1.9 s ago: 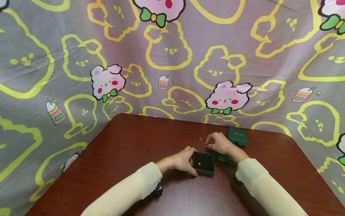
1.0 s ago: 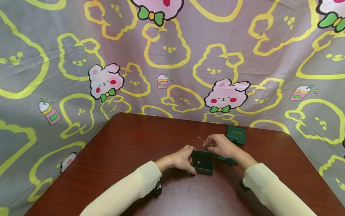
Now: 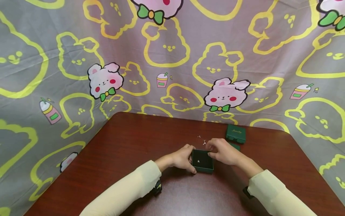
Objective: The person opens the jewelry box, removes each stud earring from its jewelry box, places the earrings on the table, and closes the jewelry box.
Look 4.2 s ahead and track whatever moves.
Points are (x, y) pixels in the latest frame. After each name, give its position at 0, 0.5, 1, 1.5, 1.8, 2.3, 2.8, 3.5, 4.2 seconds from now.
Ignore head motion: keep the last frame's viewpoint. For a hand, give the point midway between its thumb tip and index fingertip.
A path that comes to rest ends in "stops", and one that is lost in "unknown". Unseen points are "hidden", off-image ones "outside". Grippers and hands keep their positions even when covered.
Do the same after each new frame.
right hand: (207, 153) (206, 155) (205, 157) (201, 160) (198, 163) stops

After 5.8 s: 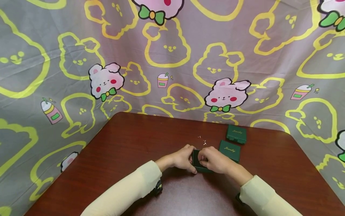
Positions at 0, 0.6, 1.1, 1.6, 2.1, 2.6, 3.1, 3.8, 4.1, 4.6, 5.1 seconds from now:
small stud earring: hidden hidden hidden hidden (202, 159) (205, 159) (206, 158) (208, 155) (208, 154) (209, 150) (208, 144)
right hand: (201, 163) (201, 163) (201, 163) (201, 163) (202, 161) (205, 160) (207, 158) (208, 155) (208, 154) (209, 151) (209, 144)

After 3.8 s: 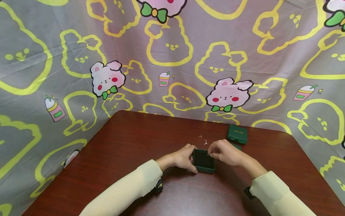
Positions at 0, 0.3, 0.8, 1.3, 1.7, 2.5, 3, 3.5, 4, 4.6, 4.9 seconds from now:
small stud earring: (209, 155) (209, 154) (210, 150) (209, 144) (209, 141) (208, 141) stops
right hand: (209, 155) (209, 154) (210, 151) (210, 144) (211, 142) (209, 141) (208, 141) (207, 141) (207, 142) (208, 140) (211, 139)

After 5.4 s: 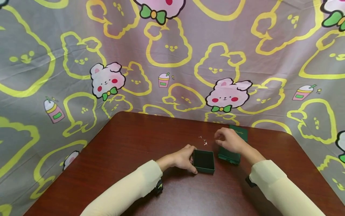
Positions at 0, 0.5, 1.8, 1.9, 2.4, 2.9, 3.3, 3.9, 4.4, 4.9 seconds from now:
green jewelry box lid: (229, 152) (229, 152) (229, 151) (229, 151) (227, 148) (220, 149) (215, 150) (207, 155) (204, 157) (203, 157)
right hand: (216, 140) (218, 143) (227, 151) (227, 151) (226, 148) (219, 149) (214, 152) (205, 156) (202, 158) (201, 159)

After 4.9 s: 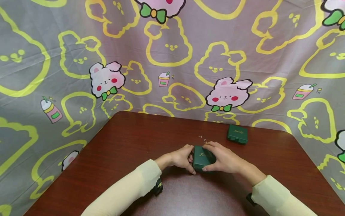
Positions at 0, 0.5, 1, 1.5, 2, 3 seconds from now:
right hand: (202, 158) (201, 160) (209, 160) stops

